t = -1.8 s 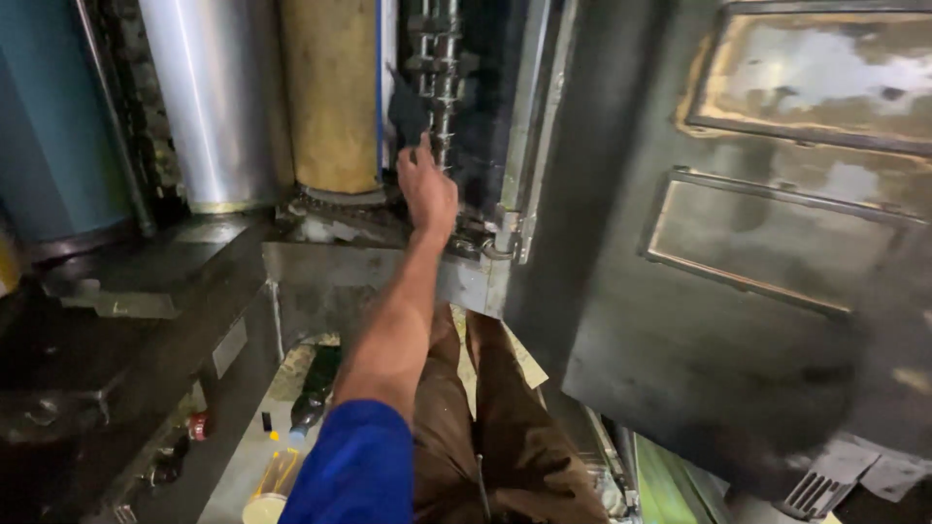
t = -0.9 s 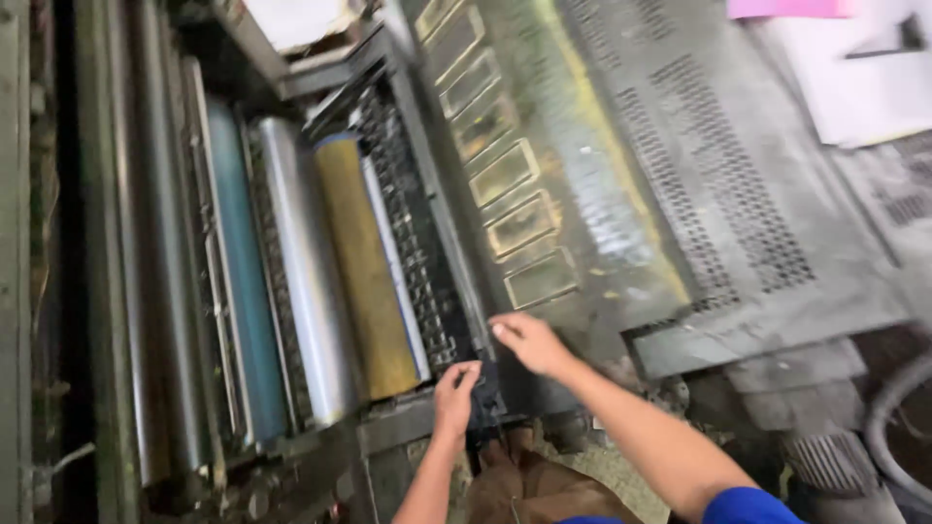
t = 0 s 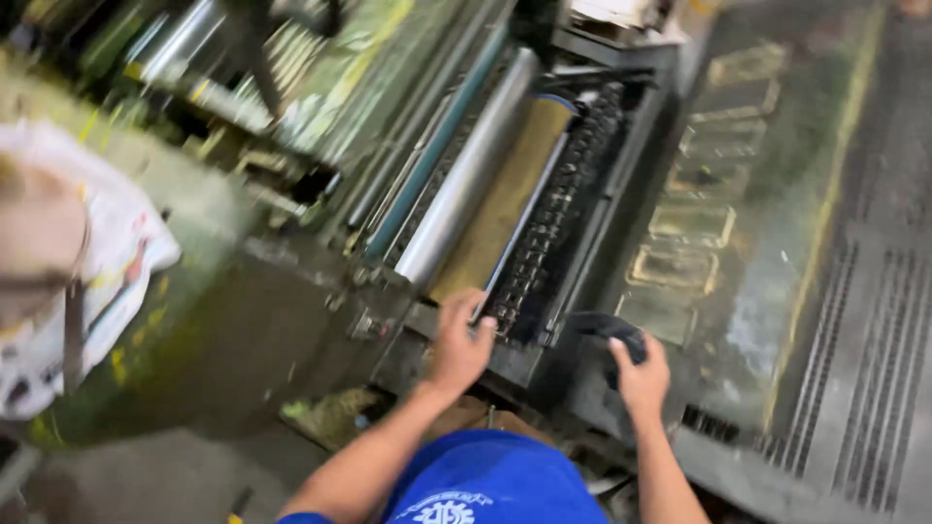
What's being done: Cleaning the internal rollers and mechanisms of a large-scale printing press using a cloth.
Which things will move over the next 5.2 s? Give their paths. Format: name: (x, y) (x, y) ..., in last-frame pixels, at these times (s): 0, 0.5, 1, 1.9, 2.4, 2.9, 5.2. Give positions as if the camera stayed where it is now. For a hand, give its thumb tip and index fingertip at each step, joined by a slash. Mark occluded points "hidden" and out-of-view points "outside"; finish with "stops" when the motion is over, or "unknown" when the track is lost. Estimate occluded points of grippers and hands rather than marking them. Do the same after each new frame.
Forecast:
dark cleaning cloth: (612, 338) (717, 397) (711, 375) (744, 334) (739, 331) (730, 324) hidden
left hand: (488, 323)/(483, 300) (333, 343)/(318, 322) (360, 328)/(354, 302) (383, 297)/(376, 268) (374, 293)/(370, 271) (378, 290)/(367, 264) (382, 294)/(379, 277)
right hand: (619, 344)/(642, 333) (711, 425)/(742, 415) (708, 410)/(727, 394) (732, 363)/(765, 341) (730, 359)/(762, 337) (722, 351)/(752, 330) unknown

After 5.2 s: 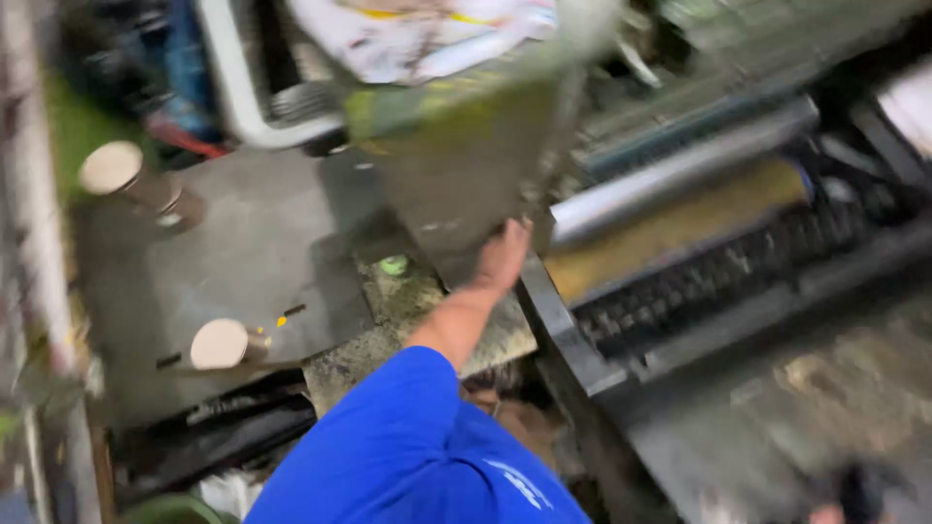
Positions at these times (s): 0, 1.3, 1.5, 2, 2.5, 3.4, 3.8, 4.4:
dark cleaning cloth: hidden (867, 459) (874, 465) (867, 465) (875, 469) (882, 481) (880, 471) (892, 478)

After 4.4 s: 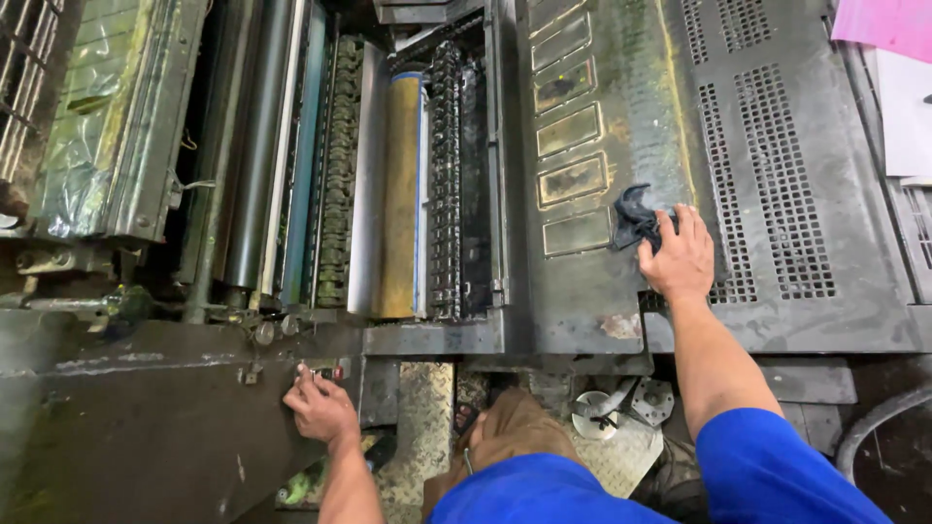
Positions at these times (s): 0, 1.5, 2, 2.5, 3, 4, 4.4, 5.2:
left hand: (315, 376)/(303, 365) (315, 380)/(299, 367) (318, 377)/(304, 367) (326, 397)/(309, 384) (327, 402)/(310, 389) (321, 390)/(308, 380) stops

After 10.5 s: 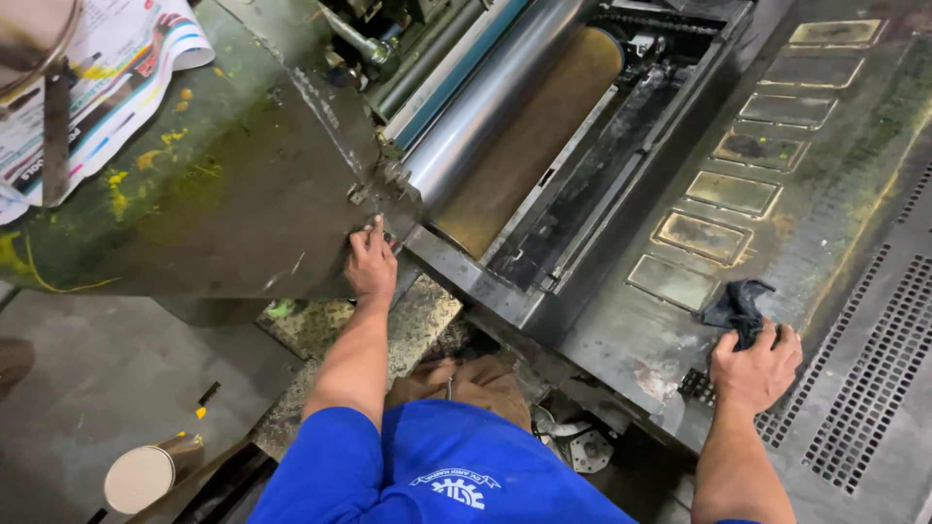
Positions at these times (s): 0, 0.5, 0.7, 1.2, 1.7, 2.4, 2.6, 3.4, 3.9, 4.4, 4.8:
dark cleaning cloth: (740, 309) (738, 308) (735, 306) (735, 306) (737, 308) (741, 305) (742, 309) (773, 332) (777, 345) stops
left hand: (381, 238)/(380, 218) (380, 240)/(378, 220) (379, 241)/(377, 221) (385, 240)/(381, 221) (383, 240)/(381, 219) (383, 232)/(382, 214) (384, 232)/(384, 215) (403, 239)/(400, 221) (409, 240)/(407, 227) (409, 246)/(407, 232) (407, 248)/(404, 231)
right hand: (734, 338)/(762, 327) (733, 337)/(761, 329) (732, 337)/(759, 329) (732, 334)/(760, 326) (732, 334)/(761, 329) (736, 331)/(766, 325) (735, 337)/(764, 327) (761, 357)/(801, 347) (765, 368)/(804, 358) stops

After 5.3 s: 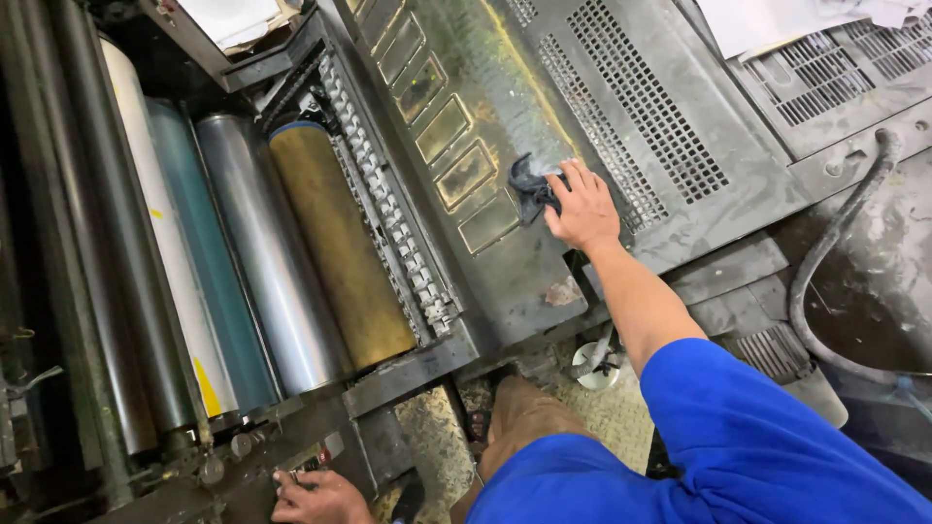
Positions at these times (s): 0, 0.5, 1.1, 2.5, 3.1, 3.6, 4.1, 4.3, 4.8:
dark cleaning cloth: (533, 188) (521, 196) (511, 204) (511, 203) (510, 197) (466, 187) (428, 179) (406, 197) hidden
left hand: (298, 478)/(281, 476) (286, 479)/(263, 478) (279, 486)/(261, 485) (286, 494)/(267, 493) (299, 474)/(259, 488) (316, 324)/(296, 318) (294, 287)/(284, 277) (288, 290)/(279, 276) (283, 286)/(275, 274)
right hand: (548, 209)/(551, 176) (539, 216)/(540, 183) (530, 220)/(532, 192) (535, 222)/(535, 199) (537, 216)/(535, 192) unknown

